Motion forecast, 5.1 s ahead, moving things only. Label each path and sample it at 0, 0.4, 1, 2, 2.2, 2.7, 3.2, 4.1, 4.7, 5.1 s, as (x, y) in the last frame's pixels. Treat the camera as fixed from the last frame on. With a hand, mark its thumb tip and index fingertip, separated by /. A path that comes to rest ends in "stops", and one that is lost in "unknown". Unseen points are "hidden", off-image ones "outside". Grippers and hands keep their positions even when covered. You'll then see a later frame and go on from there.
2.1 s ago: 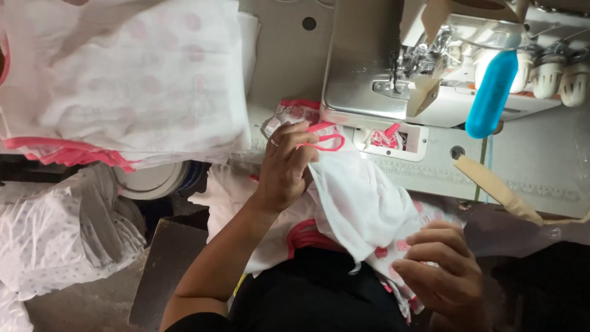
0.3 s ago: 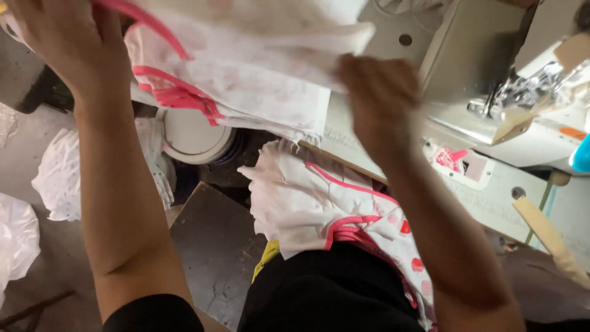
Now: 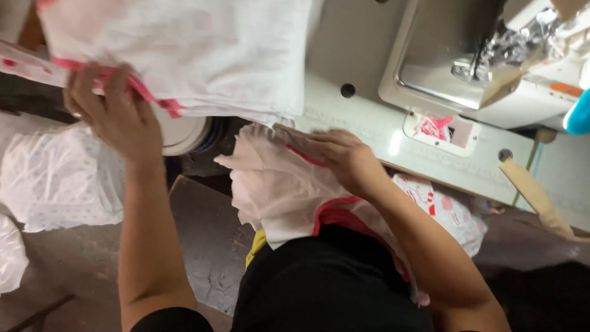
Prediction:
white child's vest with pink trim: (180, 46) (207, 22) stops
white child's vest with pink trim: (327, 189) (375, 203) (424, 200) (390, 160) (387, 164) (387, 160) (386, 159) (405, 163) (411, 170) (413, 161)
left hand: (126, 91)/(130, 75) (369, 189)/(360, 179) (407, 188)/(420, 181) (375, 130)/(377, 125) (383, 163)/(385, 151) (406, 172)/(408, 163) (407, 170)/(399, 161) (441, 188)/(434, 185) (449, 207)/(447, 201) (444, 190)/(446, 180)
right hand: (329, 155)/(309, 144) (373, 237)/(375, 226) (428, 238)/(422, 224) (424, 186)/(421, 180) (410, 185)/(419, 164) (416, 177)/(423, 164) (417, 178)/(425, 170) (433, 186)/(433, 180) (427, 191)/(425, 184) (425, 201)/(426, 193)

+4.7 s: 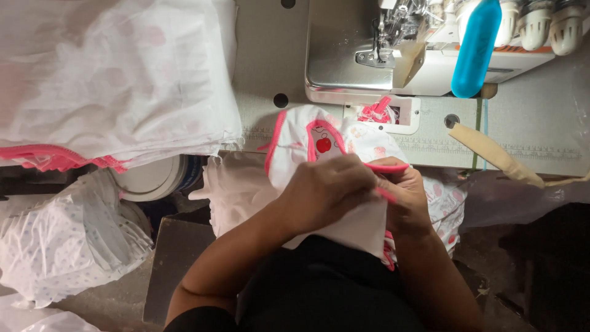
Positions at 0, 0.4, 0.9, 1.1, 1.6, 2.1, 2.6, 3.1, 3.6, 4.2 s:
white child's vest with pink trim: (332, 166) (330, 157) (329, 153) (326, 153) (326, 154) (351, 198) (267, 77) (298, 100) (320, 87) (315, 78)
left hand: (375, 194)/(371, 189) (370, 178)/(368, 168) (359, 163)/(356, 161) (353, 160)/(351, 159) (352, 165)/(349, 164) (343, 259)/(351, 250) (374, 63)/(368, 53) (374, 79)/(363, 82) (365, 27)/(363, 27) (360, 14)/(372, 11)
right hand: (370, 178)/(369, 170) (369, 188)/(369, 180) (366, 196)/(361, 179) (350, 189)/(366, 171) (356, 184)/(366, 161) (403, 290)/(396, 277) (350, 120)/(341, 108) (370, 126)/(364, 112) (370, 104)/(367, 86) (354, 114)/(368, 88)

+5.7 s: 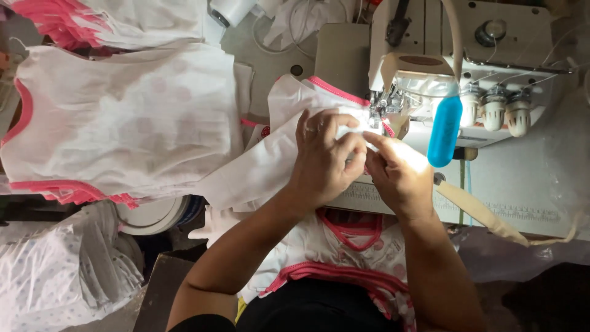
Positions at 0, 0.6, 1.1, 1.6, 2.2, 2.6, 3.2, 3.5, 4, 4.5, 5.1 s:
white child's vest with pink trim: (290, 138) (289, 140) (293, 138) (312, 109) (374, 187) (393, 259) (319, 260) (325, 200) (332, 180) (328, 191) (336, 228)
left hand: (355, 149)/(352, 148) (354, 125)/(368, 108) (354, 127)/(369, 108) (322, 79)/(328, 52) (411, 195)/(410, 177) (329, 278)/(323, 268) (297, 251)/(302, 219) (334, 150)/(306, 75) (346, 164)/(351, 162) (375, 184)/(365, 175) (370, 226)/(362, 223)
right hand: (368, 148)/(368, 138) (373, 137)/(376, 148) (412, 147)/(412, 157) (382, 172)/(381, 176) (432, 202)/(413, 179) (468, 233)/(470, 224) (363, 234)/(369, 228) (366, 195)/(366, 198) (378, 161)/(377, 163) (365, 186)/(361, 184) (372, 197)/(371, 197)

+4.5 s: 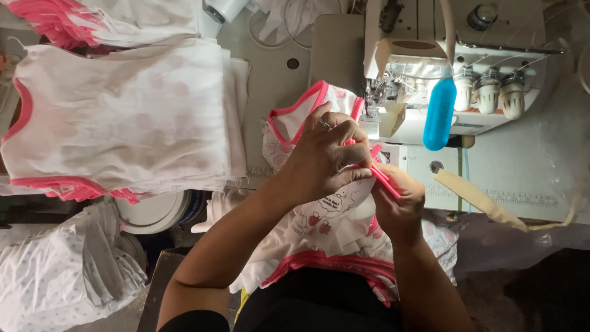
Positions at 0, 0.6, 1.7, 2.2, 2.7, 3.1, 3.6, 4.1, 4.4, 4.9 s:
white child's vest with pink trim: (327, 180) (335, 213) (292, 155) (308, 158) (316, 159) (319, 153) (320, 148) (318, 146) (316, 144) (305, 133)
left hand: (373, 171)/(363, 162) (368, 205)/(360, 203) (354, 98)/(347, 99) (366, 132)/(359, 116) (368, 131)/(358, 131) (366, 109)/(355, 114) (353, 75)/(354, 30) (361, 79)/(360, 31) (348, 85)/(363, 76) (353, 151)/(348, 158)
right hand: (364, 174)/(360, 172) (370, 185)/(370, 185) (352, 225)/(356, 222) (350, 162)/(350, 162) (360, 178)/(358, 182) (367, 166)/(366, 172) (355, 171)/(354, 172) (354, 171)/(355, 177) (353, 172)/(353, 178) (366, 152)/(374, 137)

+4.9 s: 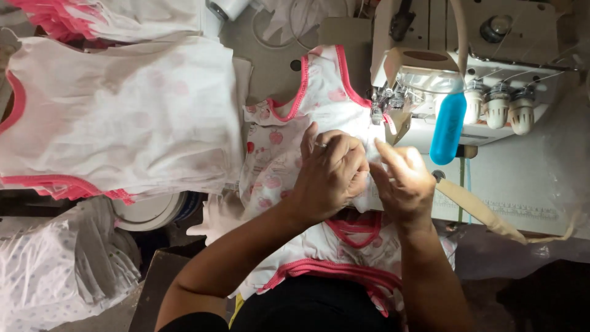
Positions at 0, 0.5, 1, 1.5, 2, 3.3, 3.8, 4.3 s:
white child's vest with pink trim: (309, 138) (317, 144) (316, 149) (318, 150) (329, 100) (238, 128) (132, 134) (139, 123)
left hand: (359, 159)/(353, 166) (374, 195)/(364, 180) (336, 207)/(330, 201) (363, 238)/(368, 225) (343, 83)/(348, 70) (66, 138)/(74, 122) (34, 187)/(42, 171) (356, 251)/(349, 240)
right hand: (370, 160)/(379, 145) (427, 177)/(377, 165) (355, 208)/(358, 203) (373, 236)/(362, 228) (370, 158)/(366, 148) (385, 170)/(403, 168) (247, 199)/(241, 187) (369, 275)/(374, 270)

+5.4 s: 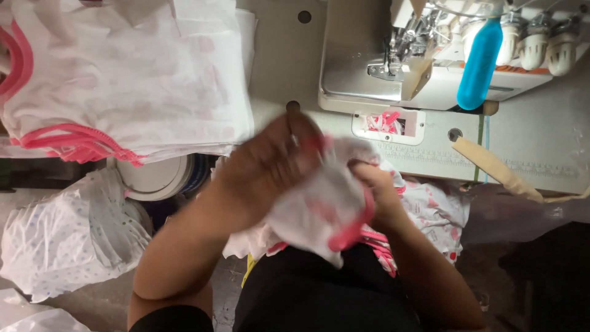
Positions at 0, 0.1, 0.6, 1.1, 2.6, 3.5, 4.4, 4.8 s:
white child's vest with pink trim: (323, 198) (306, 170) (323, 156) (342, 167) (341, 167) (334, 165) (324, 163) (326, 163)
left hand: (314, 153)/(315, 158) (290, 82)/(286, 92) (319, 165)/(323, 167) (357, 175)/(355, 165) (377, 166)/(374, 159) (398, 187)/(397, 183) (377, 182)/(371, 179) (363, 176)/(359, 177)
right hand: (345, 187)/(347, 181) (361, 178)/(358, 172) (383, 161)/(391, 148) (425, 176)/(426, 178) (404, 191)/(412, 183) (379, 201)/(388, 193) (373, 202)/(384, 200) (381, 192)/(393, 180)

